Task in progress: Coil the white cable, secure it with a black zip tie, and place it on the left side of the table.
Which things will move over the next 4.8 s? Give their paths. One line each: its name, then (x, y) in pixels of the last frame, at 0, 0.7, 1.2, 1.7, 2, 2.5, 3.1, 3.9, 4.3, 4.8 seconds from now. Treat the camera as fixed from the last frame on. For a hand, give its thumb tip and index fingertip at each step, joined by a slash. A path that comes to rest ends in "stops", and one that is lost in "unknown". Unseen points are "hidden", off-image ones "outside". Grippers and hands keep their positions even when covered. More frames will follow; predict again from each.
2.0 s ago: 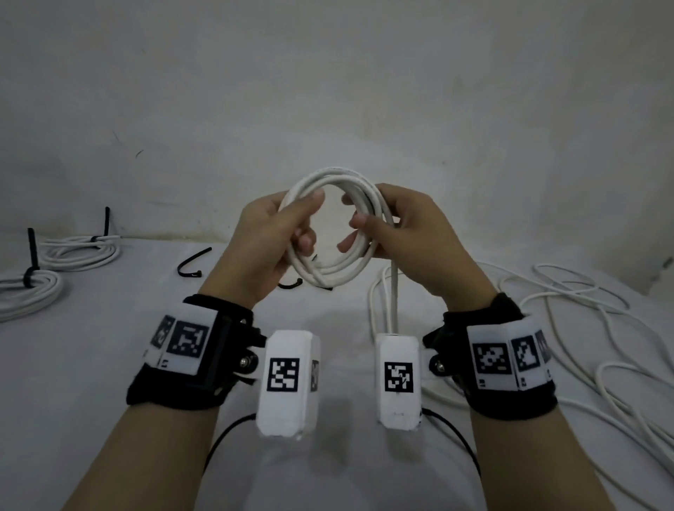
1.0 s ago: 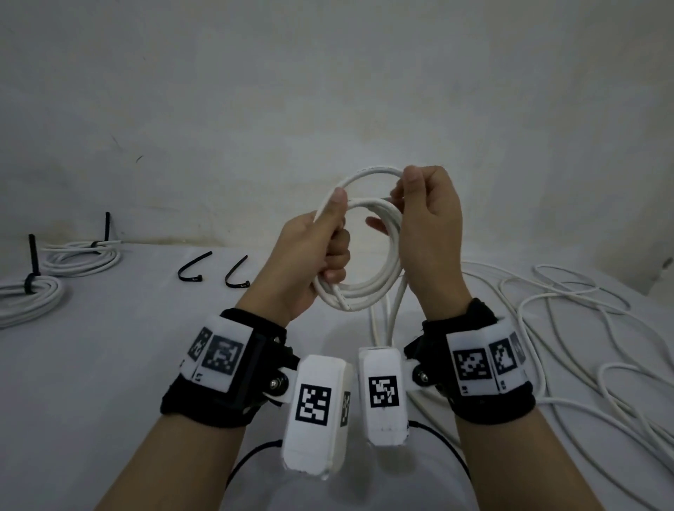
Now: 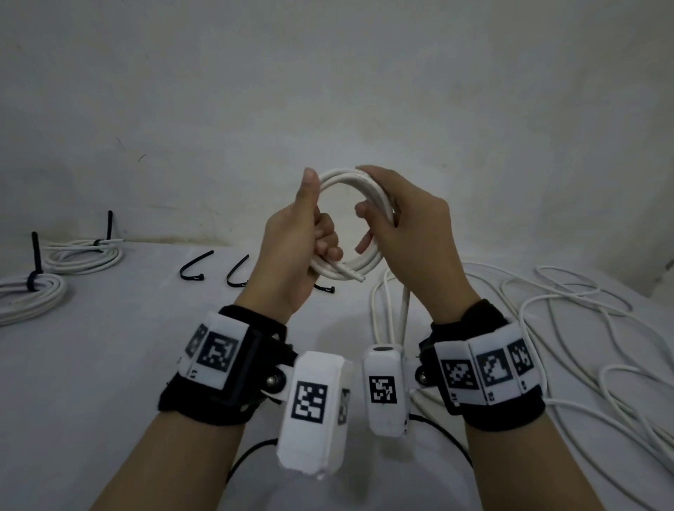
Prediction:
white cable coil: (350, 223) (345, 224) (364, 228) (396, 207) (391, 212) (365, 222) (358, 232) (336, 247) (344, 240) (335, 241)
left hand: (311, 167)/(313, 219) (310, 169)/(304, 214) (328, 174)/(348, 225) (355, 297)/(341, 315) (329, 249)/(312, 234) (309, 195)/(319, 183) (333, 199)/(356, 196) (319, 199)/(319, 223) (324, 193)/(337, 205) (309, 193)/(325, 182)
right hand: (363, 202)/(357, 170) (388, 167)/(344, 207) (409, 165)/(408, 223) (461, 156)/(443, 215) (456, 160)/(440, 218) (419, 175)/(405, 224) (398, 176)/(388, 226) (348, 217)/(354, 172) (350, 215)/(341, 217) (336, 203)/(332, 190)

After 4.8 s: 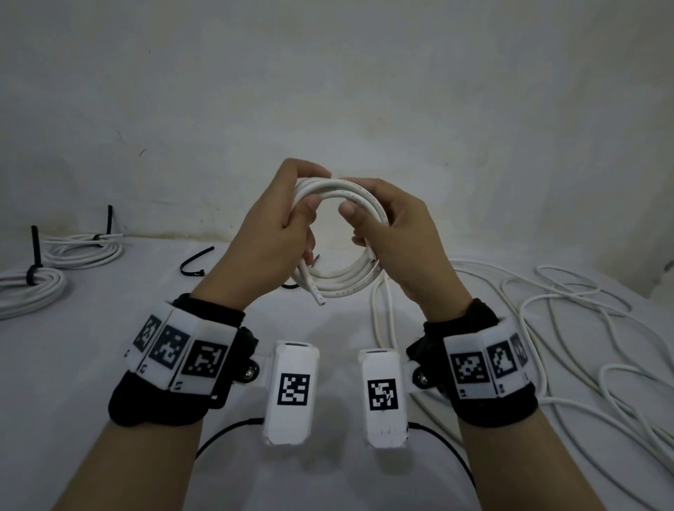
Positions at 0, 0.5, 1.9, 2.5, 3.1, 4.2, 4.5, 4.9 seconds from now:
white cable coil: (339, 237) (343, 246) (251, 220) (250, 227) (281, 232) (348, 269) (357, 272) (349, 282)
black zip tie: (320, 279) (320, 279) (320, 279) (314, 274) (367, 233) (380, 213) (382, 224) (375, 227)
left hand: (314, 189)/(330, 177) (344, 192)/(340, 202) (209, 168)/(212, 206) (207, 179)/(215, 215) (257, 174)/(253, 217) (336, 206)/(351, 253) (346, 218)/(358, 216) (378, 240)/(382, 236)
right hand: (341, 199)/(336, 186) (344, 191)/(353, 217) (337, 195)/(334, 225) (325, 289)/(329, 283) (367, 239)/(362, 242) (366, 227)/(352, 241) (367, 229)/(356, 241) (357, 232)/(343, 240)

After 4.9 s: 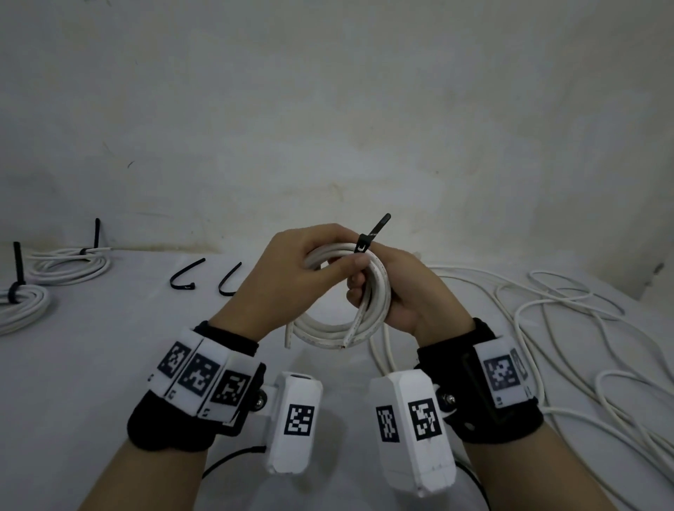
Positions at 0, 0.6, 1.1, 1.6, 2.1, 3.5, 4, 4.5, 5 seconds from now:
white cable coil: (342, 295) (336, 295) (339, 298) (335, 307) (332, 303) (334, 274) (332, 265) (336, 258) (337, 256)
black zip tie: (366, 239) (364, 221) (347, 226) (345, 241) (349, 247) (326, 206) (318, 200) (335, 192) (337, 191)
left hand: (370, 253)/(374, 249) (343, 220)/(363, 238) (343, 226)/(363, 247) (346, 240)/(362, 266) (361, 239)/(347, 216) (330, 212)/(322, 205) (320, 208)/(321, 236) (296, 223)/(309, 214) (311, 221)/(320, 214)
right hand: (349, 243)/(335, 252) (378, 206)/(388, 191) (364, 217)/(362, 208) (356, 224)/(349, 214) (350, 222)/(354, 226) (342, 222)/(336, 222) (346, 214)/(335, 231) (356, 211)/(338, 221) (355, 212)/(334, 214)

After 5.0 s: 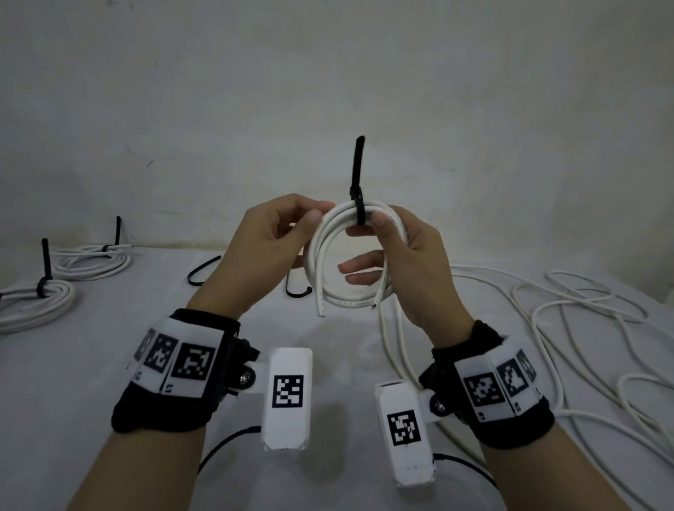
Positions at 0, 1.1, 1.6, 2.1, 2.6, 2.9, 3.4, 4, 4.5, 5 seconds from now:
white cable coil: (355, 254) (330, 230) (328, 229) (335, 233) (325, 221) (324, 224) (350, 238) (367, 284) (357, 246) (356, 236)
black zip tie: (357, 190) (314, 166) (317, 163) (323, 168) (304, 158) (305, 159) (336, 170) (392, 216) (360, 176) (355, 165)
left hand: (329, 220)/(338, 213) (302, 203)/(316, 220) (302, 200)/(316, 219) (309, 201)/(323, 219) (298, 191)/(313, 208) (297, 191)/(316, 206) (318, 190)/(340, 220) (363, 233)/(365, 264) (337, 199)/(348, 228) (334, 190)/(337, 220)
right hand: (373, 211)/(351, 212) (356, 271)/(346, 245) (336, 263)/(341, 249) (330, 268)/(336, 262) (324, 278)/(323, 263) (337, 259)/(331, 251) (368, 207)/(364, 188) (395, 208)/(399, 211) (361, 256)/(362, 254) (360, 232)/(360, 233)

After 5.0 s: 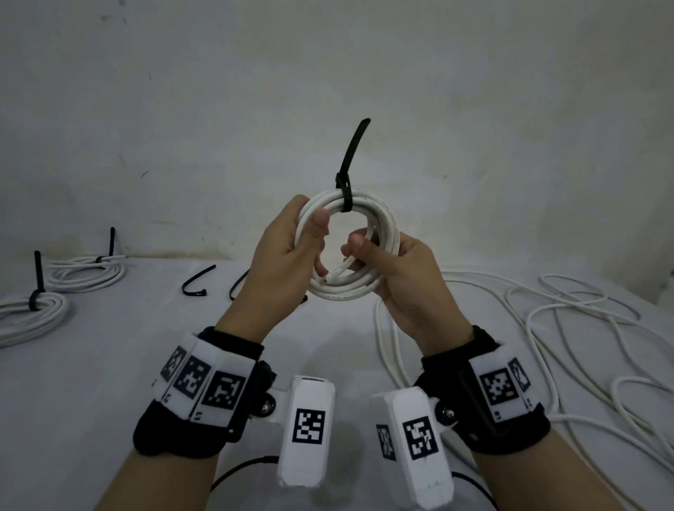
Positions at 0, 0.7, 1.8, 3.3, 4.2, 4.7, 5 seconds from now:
white cable coil: (347, 244) (346, 250) (159, 266) (157, 274) stops
black zip tie: (344, 175) (340, 179) (162, 230) (166, 249) stops
long white cable: hidden hidden (410, 282) (410, 282) (410, 282) (459, 367) (457, 323)
left hand: (323, 201)/(328, 229) (313, 203)/(325, 238) (134, 253)/(139, 246) (176, 272)/(149, 247) (395, 360)/(402, 365) (482, 394)/(488, 378) (447, 322)/(459, 347)
right hand: (351, 241)/(351, 242) (372, 211)/(351, 220) (277, 363)/(265, 335) (267, 361)/(251, 340) (469, 401)/(472, 397) (514, 395)/(508, 389) (556, 363)/(541, 364)

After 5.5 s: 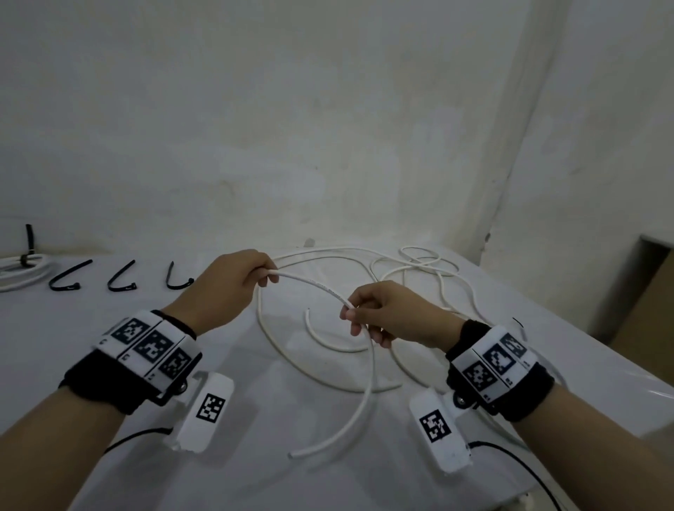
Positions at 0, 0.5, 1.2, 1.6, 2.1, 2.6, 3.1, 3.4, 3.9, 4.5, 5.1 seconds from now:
long white cable: (321, 287) (312, 302) (217, 216) (165, 237) (187, 342) (221, 320) (216, 305) (218, 311) (229, 286) (164, 185) (216, 233)
left hand: (263, 267)/(276, 280) (292, 341)/(299, 324) (127, 210)/(109, 264) (16, 251)/(26, 276) (105, 276)/(120, 299) (165, 284)/(195, 302) (149, 285)/(165, 309) (139, 283)/(160, 311) (152, 250)/(153, 276) (39, 159)/(55, 176) (154, 189)/(169, 214)
right hand: (344, 312)/(344, 319) (303, 261)/(295, 245) (229, 219)/(225, 225) (231, 292)/(220, 288) (178, 350)/(159, 355) (171, 301)/(167, 300) (170, 271)/(180, 269) (171, 275)/(187, 277) (193, 242)/(205, 252) (250, 250)/(221, 238) (233, 256)/(190, 269)

